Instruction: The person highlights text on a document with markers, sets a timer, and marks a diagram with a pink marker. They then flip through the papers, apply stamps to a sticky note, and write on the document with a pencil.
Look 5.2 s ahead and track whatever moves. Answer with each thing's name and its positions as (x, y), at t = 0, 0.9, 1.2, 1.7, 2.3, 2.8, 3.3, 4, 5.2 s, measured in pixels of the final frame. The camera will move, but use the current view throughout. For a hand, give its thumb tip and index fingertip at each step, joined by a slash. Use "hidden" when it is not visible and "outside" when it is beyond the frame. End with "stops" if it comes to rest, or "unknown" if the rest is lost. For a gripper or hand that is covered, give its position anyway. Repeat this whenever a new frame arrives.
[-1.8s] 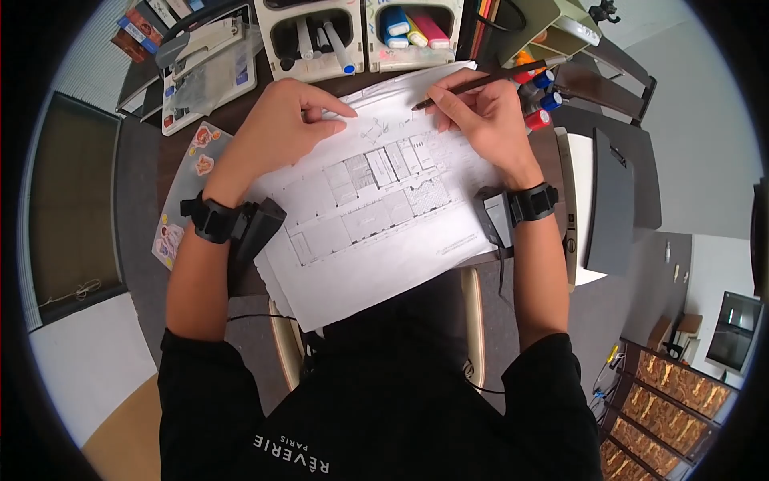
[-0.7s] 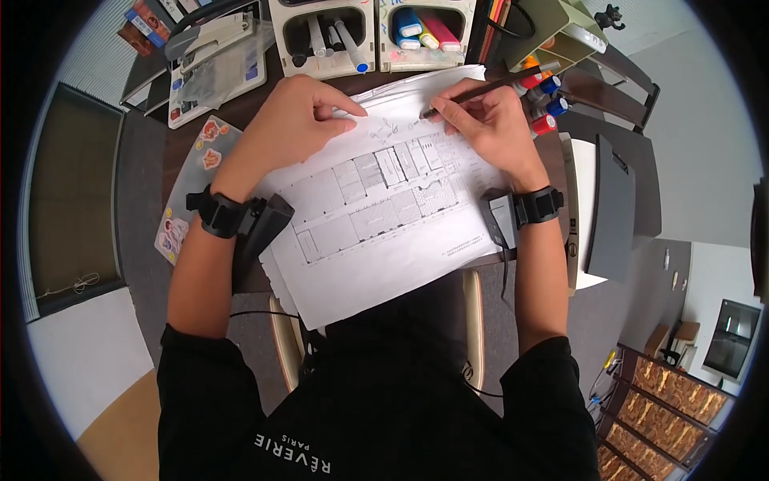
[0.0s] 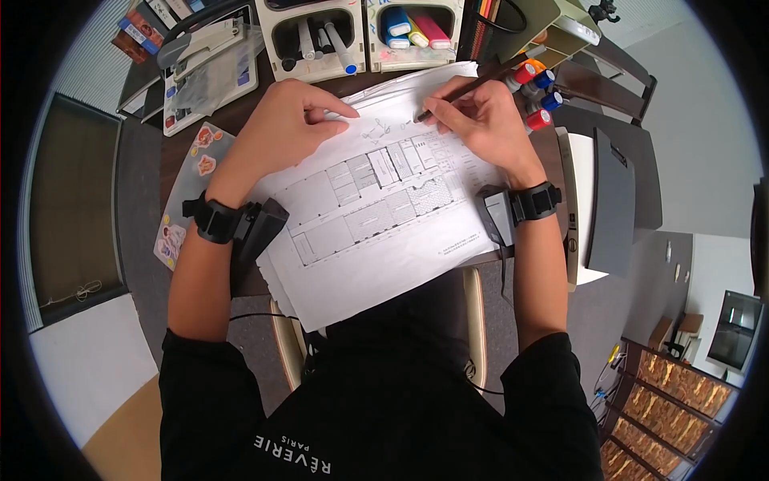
dark brown pencil: (477, 83) (482, 79) (479, 82) (478, 82) (477, 82) (477, 82) (481, 80) (492, 78) (489, 115)

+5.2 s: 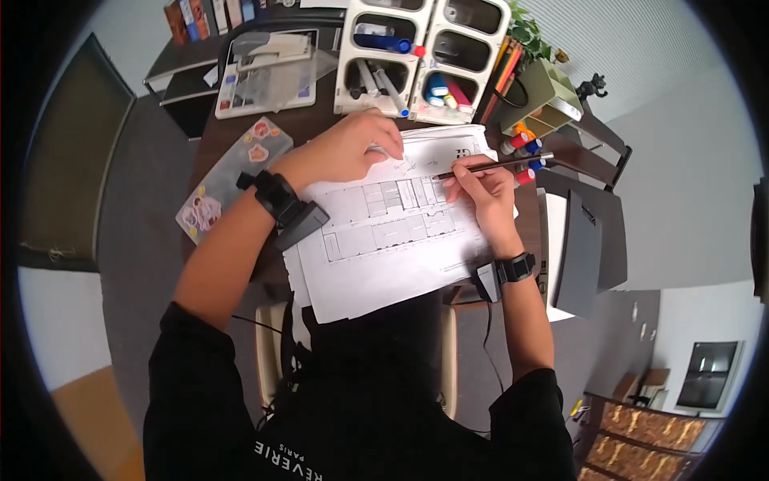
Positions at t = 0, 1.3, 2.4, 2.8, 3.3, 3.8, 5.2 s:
dark brown pencil: (494, 166) (441, 143) (505, 151) (502, 150) stops
left hand: (379, 161)/(398, 158) (372, 159)/(391, 151) (372, 150)/(403, 151) (378, 151)/(410, 149) stops
right hand: (454, 172)/(448, 169) (410, 158)/(405, 151) (466, 155)/(464, 150) (460, 153)/(459, 148) (459, 153)/(458, 148) (458, 155)/(455, 151) (464, 149)/(459, 143)

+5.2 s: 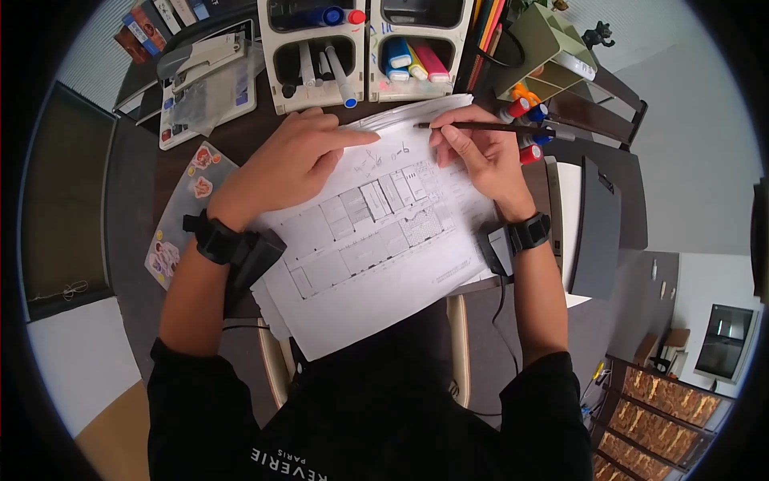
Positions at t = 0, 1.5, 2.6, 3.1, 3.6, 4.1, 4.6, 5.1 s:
dark brown pencil: (485, 126) (485, 137) (474, 144) (477, 140) (476, 139) (482, 140) stops
right hand: (442, 133)/(435, 125) (431, 147)/(430, 143) (421, 158)/(418, 152) (422, 157)/(422, 155) (423, 156)/(421, 152) (428, 153)/(425, 147) (428, 153)/(426, 152) (431, 149)/(429, 146)

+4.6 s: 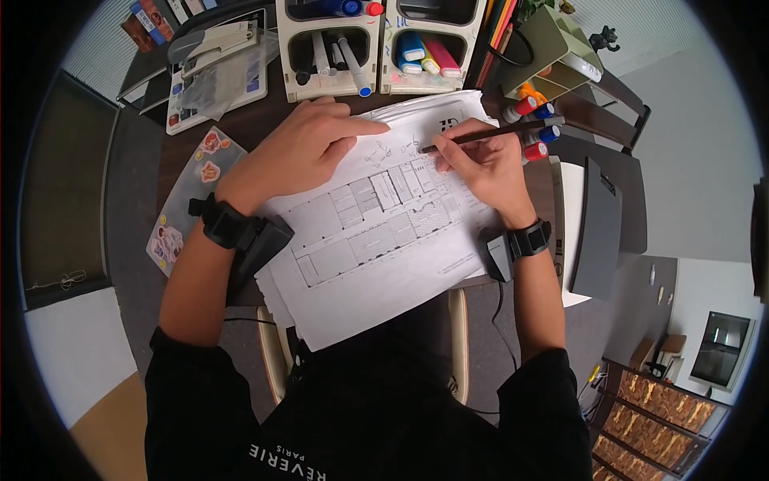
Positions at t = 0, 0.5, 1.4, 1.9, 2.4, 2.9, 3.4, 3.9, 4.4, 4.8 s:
dark brown pencil: (491, 133) (495, 133) (494, 129) (503, 128) (501, 129) (506, 128) (504, 128) (504, 126) (517, 123) (506, 142)
right hand: (438, 146)/(436, 144) (441, 141)/(439, 138) (441, 142)/(442, 143) (451, 135)/(449, 136) (447, 137)/(446, 137) (450, 135)/(449, 137) (452, 135)/(452, 136) (454, 137)/(453, 139) (476, 115)/(471, 109) (485, 140)/(466, 106)

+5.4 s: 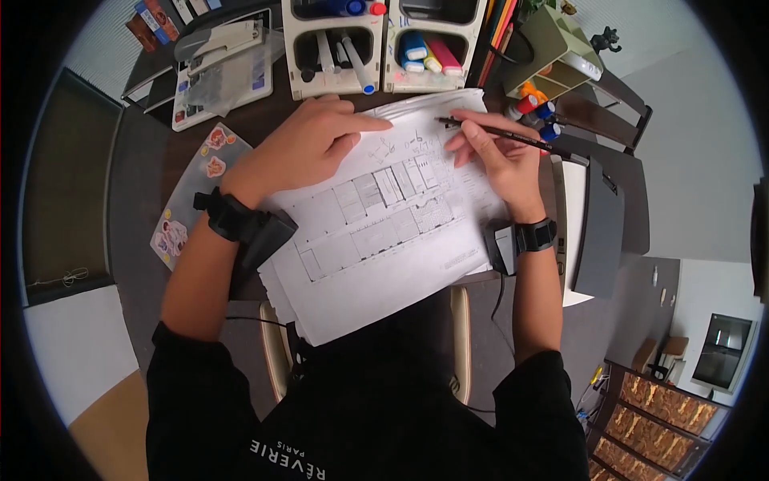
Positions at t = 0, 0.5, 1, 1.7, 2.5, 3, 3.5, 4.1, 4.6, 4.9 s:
dark brown pencil: (511, 136) (495, 135) (488, 125) (491, 139) (433, 118) (429, 130) (427, 144) (431, 139) (434, 128) (436, 123)
left hand: (352, 135)/(385, 124) (353, 135)/(388, 124) (359, 139)/(393, 127) (351, 141)/(386, 123) (353, 136)/(369, 112) (352, 154)/(368, 114) (347, 162)/(368, 119) (347, 142)/(371, 112) (356, 141)/(370, 117) (494, 396)/(533, 381)
right hand: (464, 129)/(453, 119) (445, 146)/(446, 141) (459, 134)/(464, 141) (485, 133)/(467, 106) (393, 125)/(385, 160) (384, 148)/(384, 146) (375, 170)/(369, 164) (378, 165)/(375, 156) (388, 159)/(386, 158) (388, 158)/(388, 165)

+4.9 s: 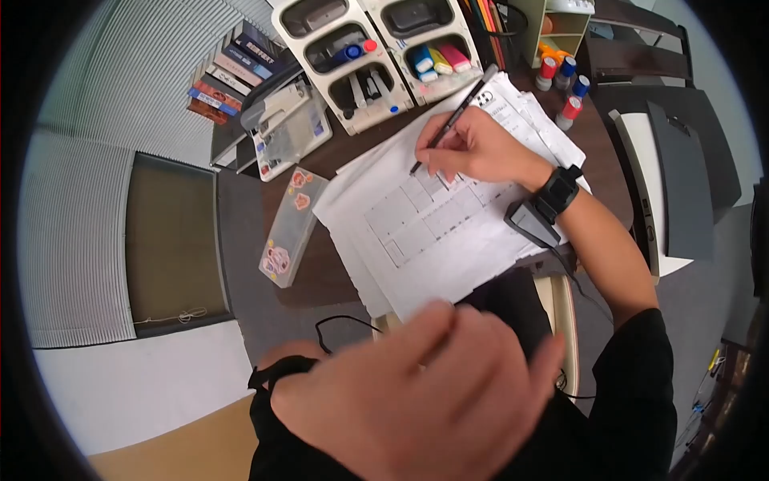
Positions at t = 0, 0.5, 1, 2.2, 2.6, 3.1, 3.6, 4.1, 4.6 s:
dark brown pencil: (454, 118) (453, 119) (471, 104) (489, 88) (491, 77) (475, 98) (440, 130) stops
left hand: (518, 358)/(544, 336) (570, 406)/(553, 404) (414, 202)/(423, 181) (398, 155)/(406, 143) (397, 155)/(405, 143) (398, 156)/(405, 143) (395, 158)/(402, 145) stops
right hand: (424, 160)/(429, 166) (422, 158)/(424, 160) (433, 137)/(435, 142) (450, 109)/(444, 103) (457, 102)/(457, 105) (438, 129)/(439, 131) (411, 167)/(400, 162) (409, 167)/(404, 160) (412, 160)/(408, 155)

